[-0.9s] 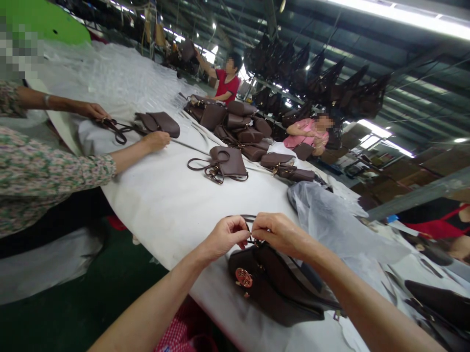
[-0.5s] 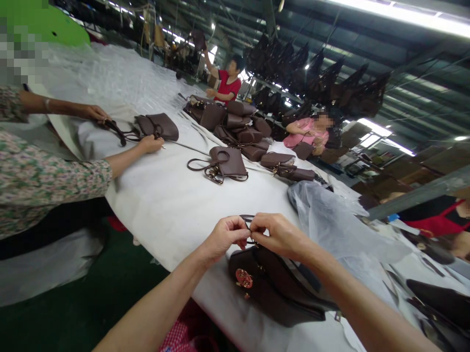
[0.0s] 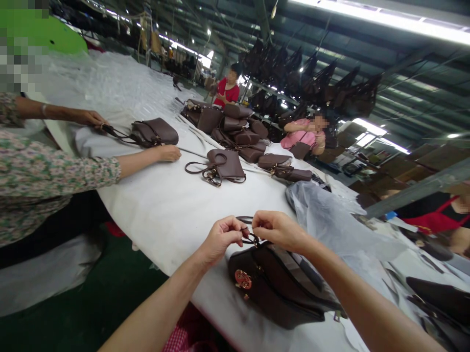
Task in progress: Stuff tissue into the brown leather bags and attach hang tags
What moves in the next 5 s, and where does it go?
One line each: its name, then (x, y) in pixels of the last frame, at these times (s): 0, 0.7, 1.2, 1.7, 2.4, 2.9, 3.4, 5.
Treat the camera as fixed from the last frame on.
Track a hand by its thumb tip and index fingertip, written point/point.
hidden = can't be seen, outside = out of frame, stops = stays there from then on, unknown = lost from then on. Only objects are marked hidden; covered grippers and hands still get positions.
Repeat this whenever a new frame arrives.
brown leather bag with gold charm and long strap: (276, 287) (279, 289) (251, 276) (283, 296) (278, 287) (286, 287) (289, 278) (329, 304)
black hang tag with white barcode label: (305, 272) (262, 267) (243, 267) (259, 224) (238, 223) (218, 229) (208, 289) (272, 277)
left hand: (244, 238)/(241, 235) (239, 234)/(235, 232) (237, 236)/(235, 232) (242, 230)/(243, 226) (233, 225)/(237, 220) (219, 232)/(220, 219) (241, 245)/(237, 260) (313, 211)/(304, 208)
right hand: (255, 232)/(255, 234) (277, 257)/(249, 242) (249, 268)/(242, 276) (258, 216)/(257, 222) (246, 227)/(240, 226) (267, 245)/(252, 225) (287, 227)/(280, 233) unknown

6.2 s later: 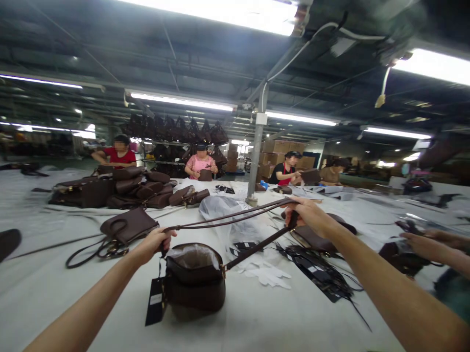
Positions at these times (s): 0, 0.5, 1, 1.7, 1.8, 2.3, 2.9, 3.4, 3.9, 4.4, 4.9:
brown leather bag with gold charm and long strap: (195, 281) (191, 282) (198, 287) (194, 283) (193, 283) (193, 278) (196, 287) (191, 289) (192, 285) stops
black hang tag with white barcode label: (155, 301) (149, 302) (151, 304) (150, 298) (151, 299) (150, 297) (148, 313) (144, 306) (148, 301) stops
left hand: (176, 233)/(174, 236) (198, 226)/(201, 223) (183, 221)/(184, 218) (237, 223)/(240, 225) (223, 222)/(225, 224) (226, 226)/(225, 221) (241, 228)/(236, 232) (243, 224)/(239, 226) (238, 215)/(234, 216) (231, 214)/(226, 216) (219, 218)/(214, 219)
right hand: (284, 208)/(283, 207) (283, 217)/(275, 206) (283, 221)/(279, 217) (239, 224)/(234, 217) (245, 223)/(242, 220) (244, 217)/(242, 212) (240, 230)/(242, 223) (233, 224)/(241, 223) (243, 209)/(237, 208) (245, 205)/(236, 205) (241, 205)/(238, 206)

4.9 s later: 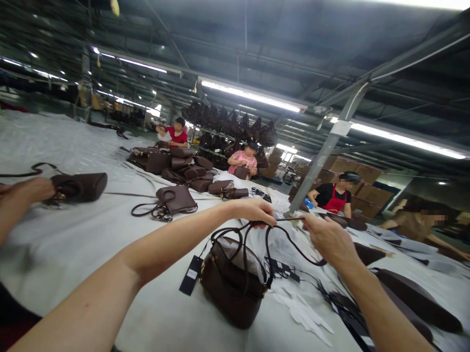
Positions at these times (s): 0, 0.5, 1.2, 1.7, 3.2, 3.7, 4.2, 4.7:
brown leather bag with gold charm and long strap: (234, 286) (231, 283) (228, 279) (227, 280) (229, 280) (226, 278) (229, 277) (231, 275)
black hang tag with white barcode label: (191, 276) (190, 274) (187, 272) (187, 272) (186, 274) (186, 258) (182, 279) (191, 269)
left hand: (278, 229)/(271, 227) (270, 223)/(260, 223) (264, 225)/(256, 227) (271, 230)/(262, 231) (244, 221)/(244, 225) (226, 237)/(226, 236) (202, 249)/(203, 252) (211, 243)/(212, 248)
right hand: (303, 222)/(296, 221) (254, 235)/(259, 234) (263, 251)/(264, 229) (288, 214)/(289, 216) unknown

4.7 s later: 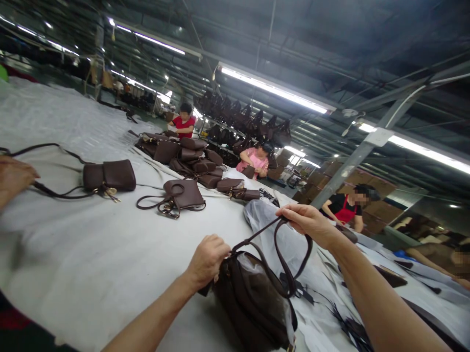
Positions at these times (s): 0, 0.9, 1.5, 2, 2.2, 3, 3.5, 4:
brown leather bag with gold charm and long strap: (255, 305) (253, 302) (258, 296) (256, 296) (257, 300) (251, 295) (248, 298) (246, 298)
black hang tag with white barcode label: (205, 288) (205, 272) (208, 273) (216, 267) (215, 265) (211, 273) (204, 275) (202, 272)
left hand: (226, 256)/(227, 260) (196, 267)/(195, 276) (177, 265)/(181, 264) (238, 246)/(252, 236) (241, 250)/(252, 246) (241, 246)/(247, 250) (244, 252)/(244, 255) (237, 252)/(237, 257)
right hand: (281, 210)/(276, 218) (279, 204)/(276, 210) (282, 203)/(281, 211) (279, 208)/(273, 212) (291, 205)/(283, 207) (293, 293)/(298, 297) (254, 239)/(254, 245) (273, 221)/(268, 225)

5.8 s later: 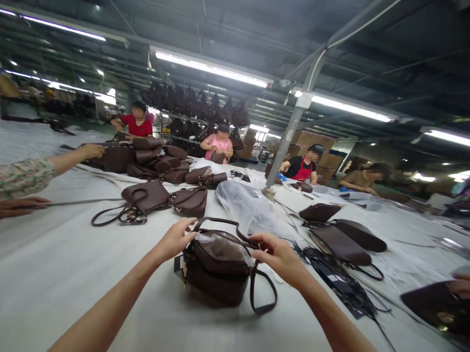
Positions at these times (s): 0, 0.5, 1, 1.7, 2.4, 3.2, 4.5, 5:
brown leather bag with gold charm and long strap: (217, 269) (219, 276) (221, 279) (233, 269) (223, 270) (217, 273) (220, 273) (221, 269)
black hang tag with white barcode label: (177, 264) hidden hidden (202, 263) (184, 266) (174, 267) stops
left hand: (197, 231)/(202, 221) (247, 232)/(240, 236) (246, 237)/(248, 241) (257, 229)/(252, 225) (255, 214)/(250, 211) (241, 205)/(236, 202) (233, 192)/(227, 191) (225, 187)/(221, 189)
right hand: (254, 252)/(249, 242) (256, 244)/(257, 231) (256, 239)/(258, 230) (260, 226)/(257, 215) (264, 220)/(262, 215) (278, 190)/(275, 195) (236, 224)/(234, 220) (287, 248)/(293, 255)

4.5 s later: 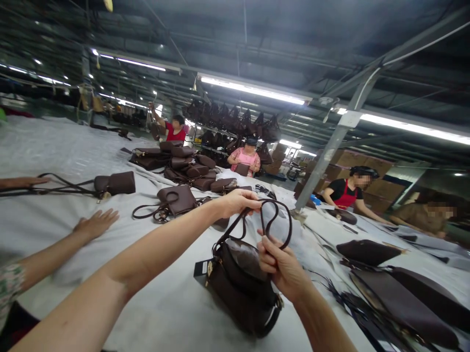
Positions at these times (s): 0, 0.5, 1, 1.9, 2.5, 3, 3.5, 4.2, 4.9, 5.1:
brown leather bag with gold charm and long strap: (244, 287) (242, 284) (241, 281) (239, 276) (242, 276) (238, 268) (230, 275) (241, 272) (244, 273) (246, 277)
black hang tag with white barcode label: (201, 268) (199, 267) (199, 265) (190, 261) hidden hidden (204, 275) (207, 275) (209, 276) (211, 277)
left hand: (264, 207)/(257, 205) (256, 200)/(252, 202) (269, 215)/(265, 207) (222, 245)/(221, 247) (213, 234)/(216, 245) (227, 234)/(226, 231) (230, 235)/(230, 231) (242, 230)/(249, 218) (228, 231)/(230, 235) (227, 233)/(232, 235)
right hand: (265, 240)/(262, 236) (321, 283)/(328, 294) (263, 206)/(263, 189) (250, 205)/(252, 205) (260, 195)/(259, 197) (247, 179)/(247, 183) (262, 176)/(261, 182) (274, 182)/(271, 189) (295, 236)/(289, 236) (294, 234)/(288, 231)

